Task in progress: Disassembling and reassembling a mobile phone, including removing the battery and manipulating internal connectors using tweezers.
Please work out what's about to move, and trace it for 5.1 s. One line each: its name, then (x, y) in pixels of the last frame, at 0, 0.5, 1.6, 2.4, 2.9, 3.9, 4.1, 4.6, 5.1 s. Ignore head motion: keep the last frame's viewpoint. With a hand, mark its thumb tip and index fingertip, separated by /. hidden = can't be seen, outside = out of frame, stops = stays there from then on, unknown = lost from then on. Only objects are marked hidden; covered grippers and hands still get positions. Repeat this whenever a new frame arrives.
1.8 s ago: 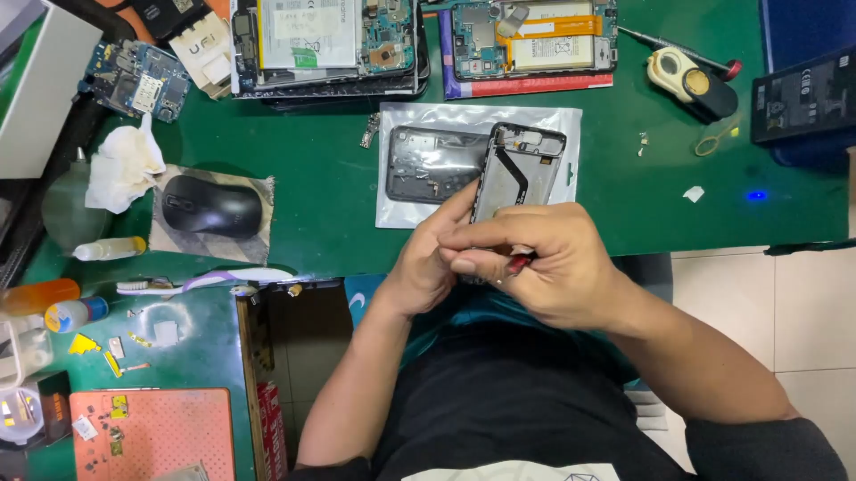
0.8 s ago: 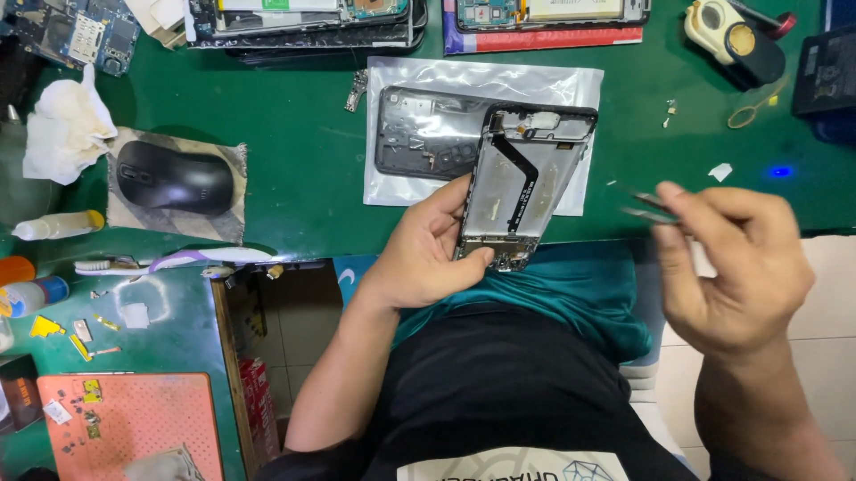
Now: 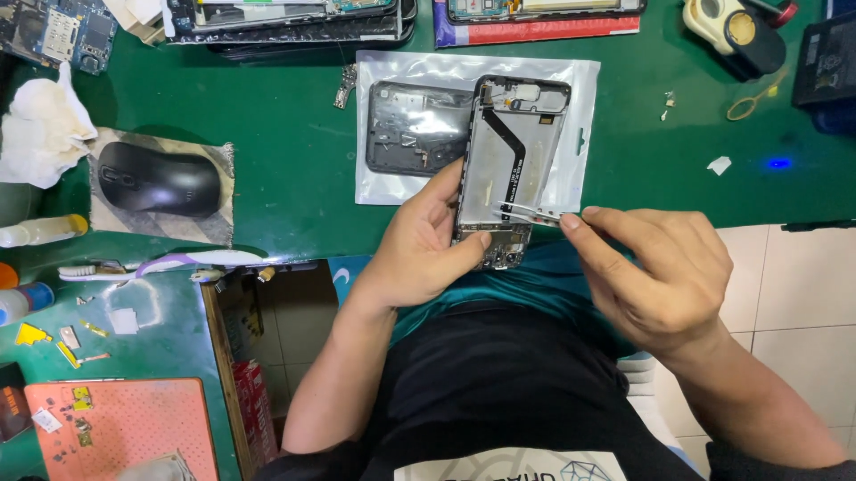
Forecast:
opened phone body with black flex cable: (511, 174) (504, 170) (503, 167) (510, 175) (507, 179) (513, 191) (517, 196) (520, 204) (521, 215)
metal tweezers: (551, 216) (536, 208) (530, 207) (533, 206) (546, 204) (553, 212) (563, 209) (569, 206) (575, 210)
left hand: (493, 232)/(495, 154) (489, 221)/(494, 147) (486, 219)/(492, 139) (488, 226)/(500, 145) (488, 227)/(502, 155) (485, 238)/(511, 170) (486, 242)/(514, 171) (488, 247)/(517, 178) (493, 226)/(518, 185)
right hand: (590, 231)/(566, 223) (573, 225)/(549, 212) (556, 219)/(544, 214) (554, 201)/(571, 215) (567, 210)/(570, 200) (581, 221)/(584, 217) (575, 218)/(590, 208) (584, 212)/(599, 201) (590, 211)/(605, 205)

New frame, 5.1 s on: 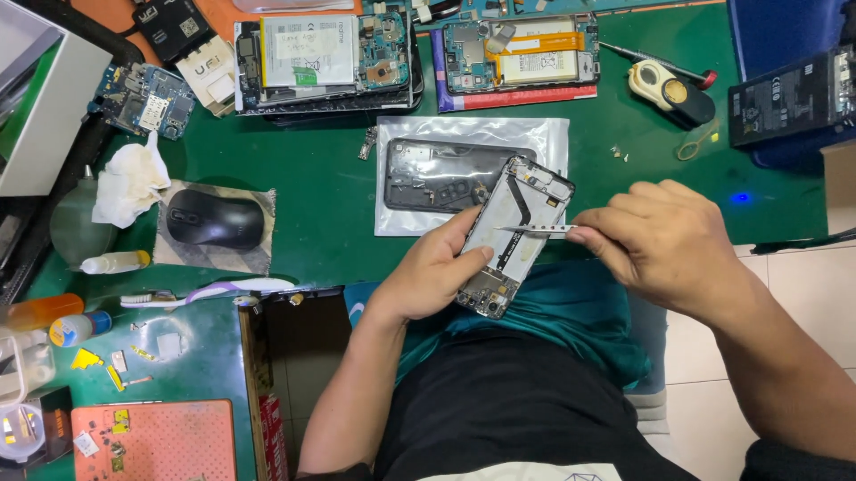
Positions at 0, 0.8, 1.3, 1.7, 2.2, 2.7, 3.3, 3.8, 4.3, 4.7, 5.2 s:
left hand: (490, 247)/(510, 215) (488, 250)/(508, 217) (490, 250)/(511, 212) (490, 247)/(509, 213) (481, 244)/(499, 202) stops
right hand: (568, 232)/(581, 227) (569, 258)/(578, 234) (574, 248)/(580, 226) (572, 258)/(580, 230) (563, 238)/(564, 236) (560, 238)/(558, 237) (559, 231)/(571, 232) (559, 234)/(563, 229) (564, 242)/(568, 227) (564, 236)/(563, 239) (574, 230)/(565, 229)

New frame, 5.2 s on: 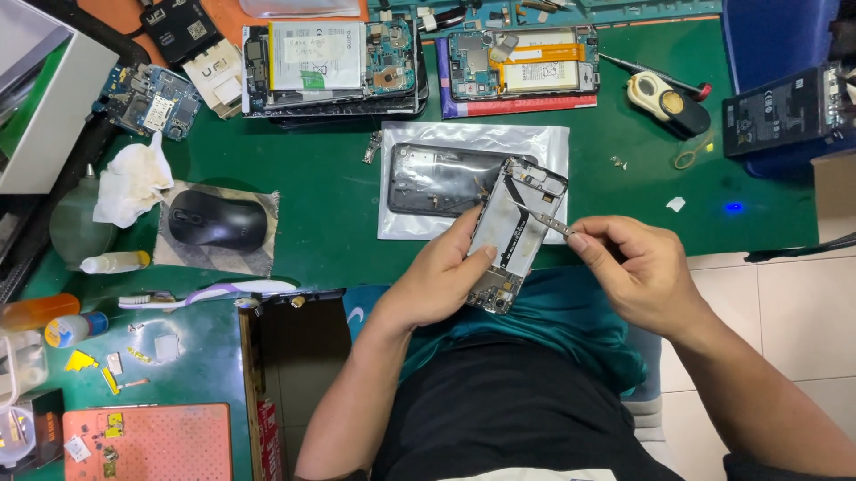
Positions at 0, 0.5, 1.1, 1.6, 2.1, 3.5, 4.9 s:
opened phone body with black flex cable: (515, 234) (514, 232) (516, 231) (511, 233) (527, 260) (522, 280) (525, 307)
metal tweezers: (562, 228) (578, 203) (595, 208) (661, 201) (574, 260) (756, 222) (546, 342)
left hand: (487, 248)/(503, 202) (485, 251)/(501, 209) (486, 252)/(504, 210) (490, 247)/(499, 209) (515, 281)/(524, 255) (500, 294)/(508, 259) (525, 330)/(516, 231)
right hand: (574, 234)/(566, 232) (599, 217)/(591, 219) (612, 220)/(603, 219) (665, 227)/(672, 215) (549, 226)/(552, 223) (668, 201)/(686, 195) (540, 288)/(531, 272)

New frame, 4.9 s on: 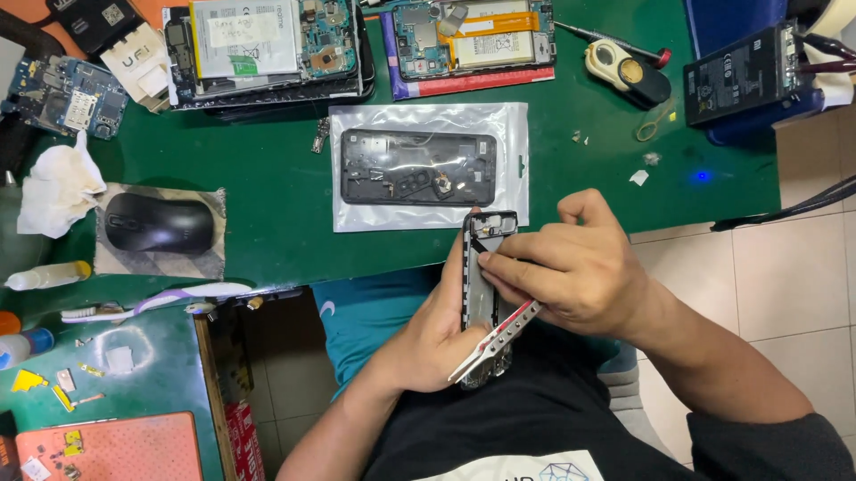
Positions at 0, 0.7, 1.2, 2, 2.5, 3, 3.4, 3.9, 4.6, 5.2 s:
opened phone body with black flex cable: (484, 297) (495, 312) (484, 299) (479, 292) (479, 290) (482, 292) (439, 286) (426, 282) (486, 318) (479, 178)
metal tweezers: (503, 334) (514, 325) (595, 303) (631, 258) (643, 221) (619, 221) (677, 204) (663, 165) (669, 162) (669, 162)
left hand: (486, 320)/(472, 218) (517, 337)/(493, 228) (479, 322)/(485, 236) (471, 297)/(477, 243) (463, 292)/(479, 243) (466, 299)/(479, 245) (429, 289)/(432, 239) (414, 275)/(416, 234) (492, 307)/(505, 284) (459, 242)/(407, 134)
right hand: (494, 278)/(485, 262) (496, 275)/(509, 276) (545, 271)/(534, 268) (633, 284)/(600, 262) (624, 240)/(613, 223) (624, 241)/(612, 213) (678, 214)/(690, 177) (652, 175)/(662, 141) (539, 271)/(507, 231) (532, 226)/(563, 113)

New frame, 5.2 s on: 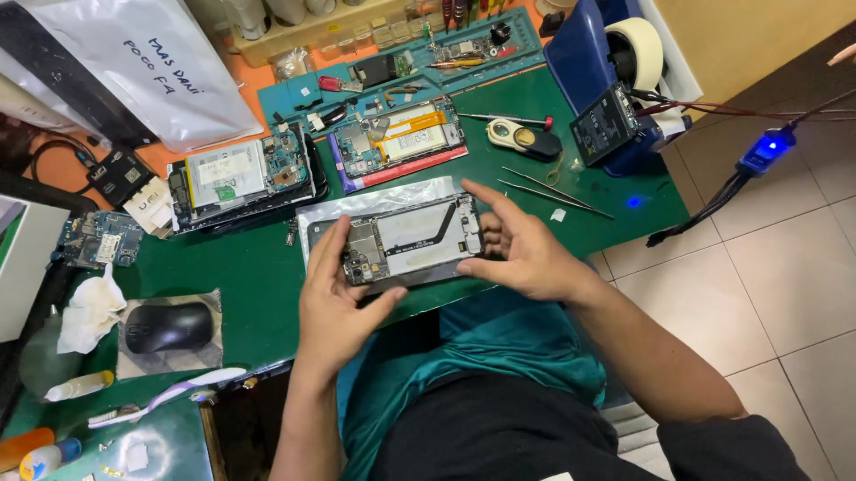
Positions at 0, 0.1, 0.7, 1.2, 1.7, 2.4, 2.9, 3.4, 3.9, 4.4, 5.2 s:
black phone battery: (603, 127) (603, 127) (603, 127) (603, 127) (603, 127) (603, 127) (609, 123) (595, 143) (599, 203) (528, 315) (374, 190)
red and black clip leads: (653, 103) (653, 103) (653, 103) (653, 103) (653, 103) (650, 74) (644, 102) (702, 129) (676, 211) hidden hidden
left hand: (403, 294)/(345, 219) (387, 279)/(336, 213) (396, 281)/(331, 213) (395, 281)/(327, 209) (395, 278)/(331, 212) (497, 254)/(476, 190) (619, 164)/(596, 97) (576, 173)/(584, 111) (571, 223)/(588, 175) (536, 347)/(504, 286) (404, 214)/(336, 147)
right hand: (463, 271)/(465, 181) (460, 268)/(458, 190) (453, 275)/(461, 204) (448, 274)/(456, 207) (448, 272)/(452, 200) (642, 86)/(641, 62) (636, 95)/(655, 111) (702, 139)/(708, 121) (662, 231)/(678, 228) (621, 291)/(616, 270) (419, 173)/(430, 177)

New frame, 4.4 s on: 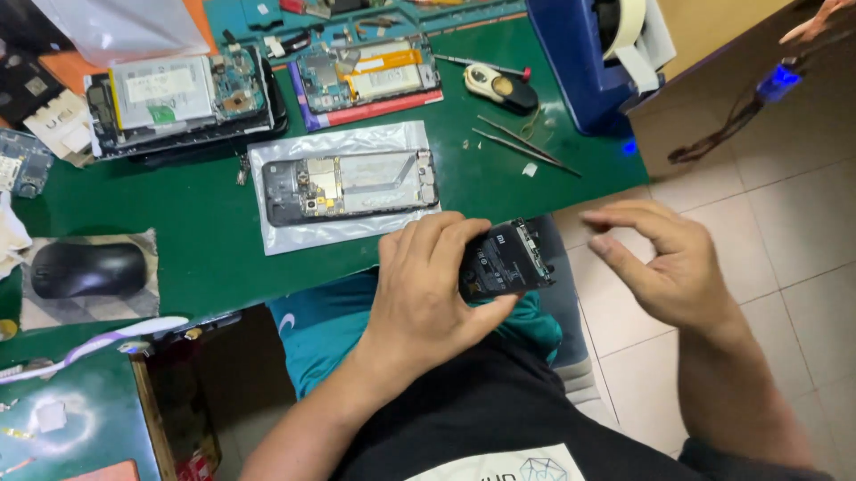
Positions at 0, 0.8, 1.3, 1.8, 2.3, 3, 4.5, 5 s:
black phone battery: (503, 261) (345, 103) (364, 92) (355, 95) (345, 88) (350, 100) (357, 94) (340, 83)
left hand: (510, 292)/(483, 228) (384, 140)/(311, 47) (388, 118)/(346, 44) (379, 115)/(334, 48) (371, 110)/(321, 44) (375, 120)/(330, 47) (397, 136)/(358, 58) (363, 82)/(354, 60)
right hand: (591, 242)/(587, 221) (402, 95)/(414, 102) (396, 69)/(398, 72) (400, 76)/(396, 84) (405, 72)/(407, 90) (405, 85)/(392, 90) (387, 85)/(389, 78) (375, 83)/(378, 87)

